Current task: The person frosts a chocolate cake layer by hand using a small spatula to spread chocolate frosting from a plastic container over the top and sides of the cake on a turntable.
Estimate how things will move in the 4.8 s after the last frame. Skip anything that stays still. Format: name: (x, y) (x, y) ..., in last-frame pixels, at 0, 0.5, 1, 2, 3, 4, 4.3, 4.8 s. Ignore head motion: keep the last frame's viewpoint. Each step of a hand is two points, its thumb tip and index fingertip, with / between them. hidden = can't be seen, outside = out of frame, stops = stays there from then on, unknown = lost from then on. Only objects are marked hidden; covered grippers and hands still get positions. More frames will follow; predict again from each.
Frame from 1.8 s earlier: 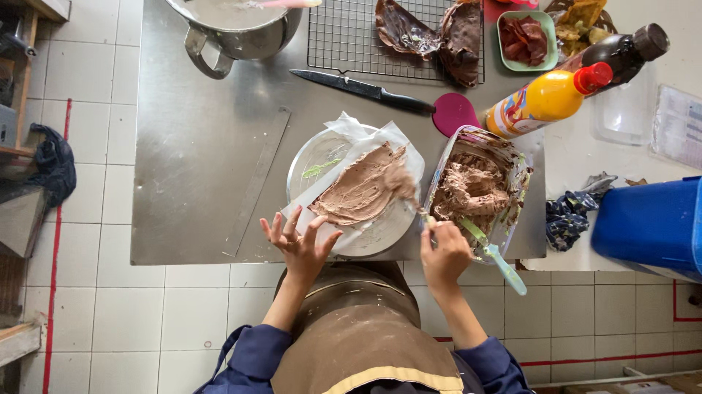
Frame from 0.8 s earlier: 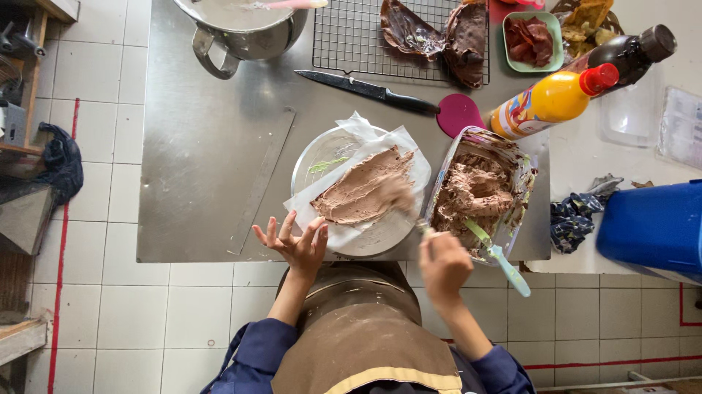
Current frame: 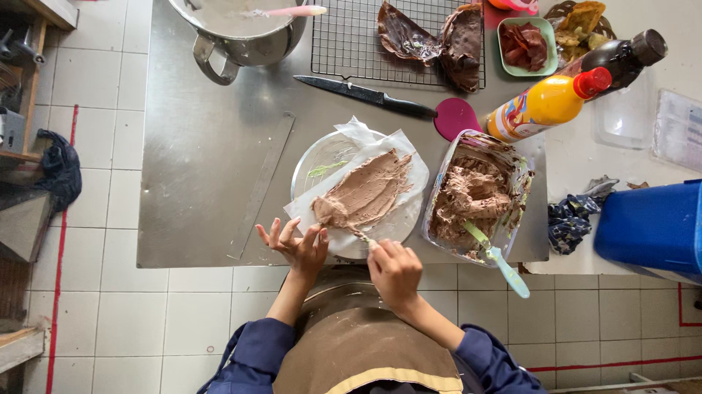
small teal-handled spatula: (359, 234) (419, 202) (429, 185) (430, 209) (431, 215) (360, 229) (404, 210) (385, 216)
right hand: (372, 248)/(373, 246) (425, 216)/(428, 220) (434, 205)/(439, 209) (439, 227)/(442, 234) (432, 234)/(437, 237) (369, 239)/(373, 243) (410, 226)/(415, 231) (396, 229)/(399, 235)

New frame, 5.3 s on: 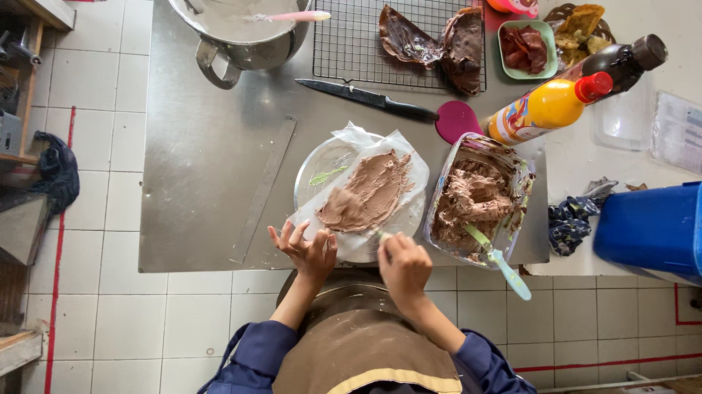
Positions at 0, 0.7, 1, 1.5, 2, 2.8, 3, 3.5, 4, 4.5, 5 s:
small teal-handled spatula: (371, 228) (425, 197) (378, 241) (375, 241) (394, 238) (435, 214) (390, 227) (394, 220) (541, 225) (533, 220) hidden
frosted half-round cake on parchment paper: (363, 194) (364, 193) (363, 196) (363, 195) (363, 194) (364, 195) (364, 196) (363, 195) (362, 193) (364, 209) (364, 209)
left hand: (330, 234)/(323, 240) (330, 234)/(323, 240) (328, 233)/(324, 240) (329, 235)/(324, 239) (328, 233)/(323, 237) (323, 231)/(320, 237) (323, 232)/(320, 239) (322, 231)/(319, 235) (318, 223)/(316, 231) (314, 218)/(307, 216) (306, 213)/(297, 209)
right hand: (383, 243)/(388, 247) (427, 213)/(431, 219) (395, 254)/(400, 259) (381, 258)/(389, 265) (404, 253)/(408, 260) (431, 217)/(433, 223) (393, 235)/(398, 243) (396, 227)/(403, 238) (528, 239)/(534, 241) (519, 235)/(527, 231) (494, 98)/(495, 87)

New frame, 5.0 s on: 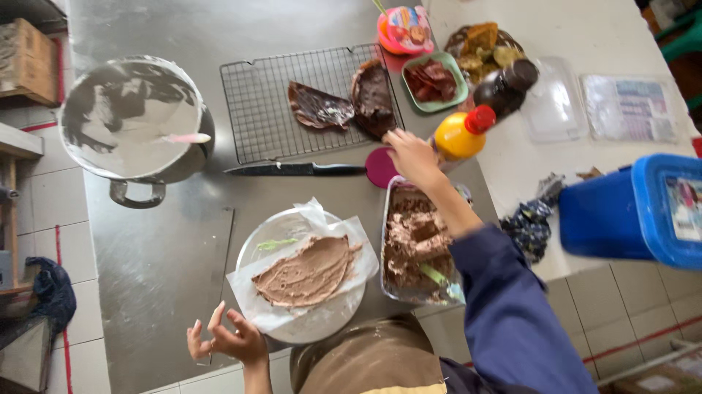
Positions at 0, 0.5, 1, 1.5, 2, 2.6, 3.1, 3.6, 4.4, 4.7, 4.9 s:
thin dark chocolate cake layer: (373, 98) (370, 106) (347, 142) (285, 246) (286, 275) (287, 281) (283, 275) (287, 260) (292, 275) stops
left hand: (231, 311)/(223, 309) (221, 335)/(213, 332) (273, 259)/(250, 230) (255, 269)/(259, 251) (244, 285)/(247, 280) (236, 303)/(238, 296) (234, 284)/(236, 284) (230, 275)/(232, 270) (262, 313)/(263, 311) (274, 326)/(274, 312) (274, 325)/(273, 312)
right hand: (388, 152)/(386, 142) (381, 107)/(378, 101) (343, 107)/(342, 99) (303, 217)/(300, 217) (294, 281)/(290, 274) (305, 274)/(303, 267) (308, 265)/(305, 260) (315, 250)/(307, 246) (333, 286)/(325, 281) (340, 292)/(331, 289) (322, 293)/(316, 292)

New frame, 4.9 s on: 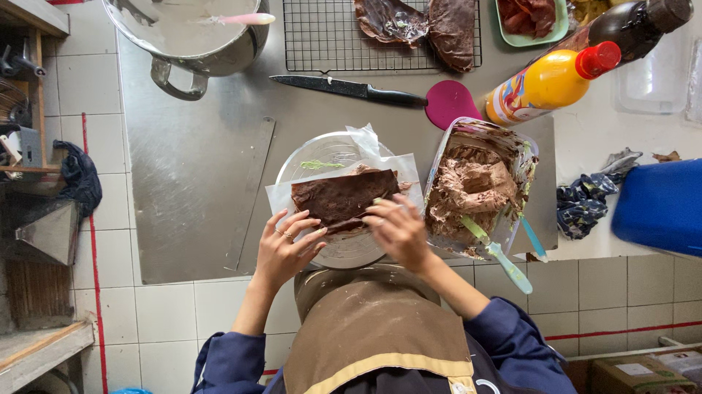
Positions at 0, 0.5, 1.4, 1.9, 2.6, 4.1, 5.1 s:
small teal-handled spatula: (521, 217) (521, 217) (521, 217) (521, 217) (521, 217) (538, 210) (522, 222)
left hand: (323, 242)/(324, 230) (301, 211)/(300, 203) (294, 190)/(286, 186) (287, 193)/(285, 187) (333, 217)/(314, 183) (440, 258)/(436, 223) (448, 267)/(432, 235)
right hand: (374, 221)/(370, 218) (355, 231)/(356, 223) (390, 193)/(401, 187) (387, 182)/(398, 180) (361, 210)/(374, 185) (555, 235)/(558, 220) (534, 244)/(527, 238)

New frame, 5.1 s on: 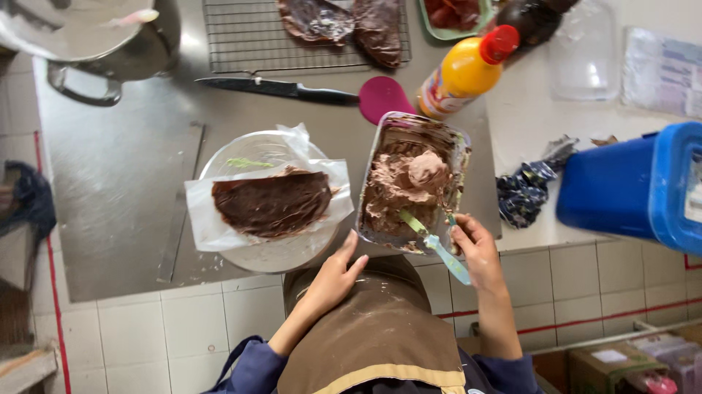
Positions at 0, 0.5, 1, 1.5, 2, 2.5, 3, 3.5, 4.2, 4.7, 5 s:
small teal-handled spatula: (446, 208) (326, 194) (438, 191) stops
palette knife with light blue and green handle: (430, 240) (430, 240) (430, 240) (442, 246) (288, 238) (294, 237) (292, 233) (310, 228) (292, 227) (307, 228) (323, 216)
thin dark chocolate cake layer: (271, 204) (271, 204) (271, 204) (268, 195) (258, 199) (255, 199) (258, 199) (259, 196) stops
left hand: (364, 257)/(351, 226) (281, 263)/(293, 256) (196, 213)/(185, 204) (193, 216)/(203, 211) (192, 231)/(195, 221) (198, 240)/(193, 225) (196, 242)/(194, 223) (202, 244)/(199, 226) (199, 243)/(197, 225) stops
right hand: (454, 229)/(448, 224) (361, 199)/(354, 197) (444, 218)/(463, 216) (434, 266)/(450, 256) (270, 262)/(276, 254) (278, 260)/(289, 256) (277, 259)/(285, 253) (290, 248)/(299, 255) (274, 251)/(280, 248) (284, 249)/(294, 248) (302, 240)/(308, 244)

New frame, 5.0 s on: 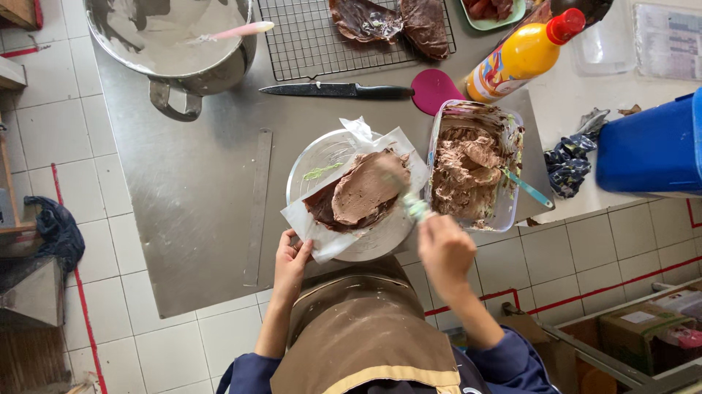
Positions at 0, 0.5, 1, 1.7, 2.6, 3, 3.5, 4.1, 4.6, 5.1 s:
palette knife with light blue and green handle: (416, 206) (435, 214) (427, 224) (424, 231) (456, 228) (443, 227) (442, 212) (434, 216) (354, 252) (361, 238)
left hand: (310, 240)/(306, 229) (310, 240)/(306, 228) (309, 240)/(306, 229) (310, 241)/(307, 229) (289, 205)/(291, 194) (289, 201)/(292, 190) (291, 215)/(294, 203) (299, 240)/(298, 227) (314, 253)/(307, 231) (319, 259)/(312, 240)
right hand: (424, 224)/(431, 226) (444, 235)/(450, 235) (438, 239)/(445, 241) (435, 246)/(441, 244) (472, 241)/(478, 235) (460, 240)/(462, 235) (450, 225)/(456, 225) (445, 229)/(452, 229) (368, 269)/(374, 261) (377, 252)/(382, 248)

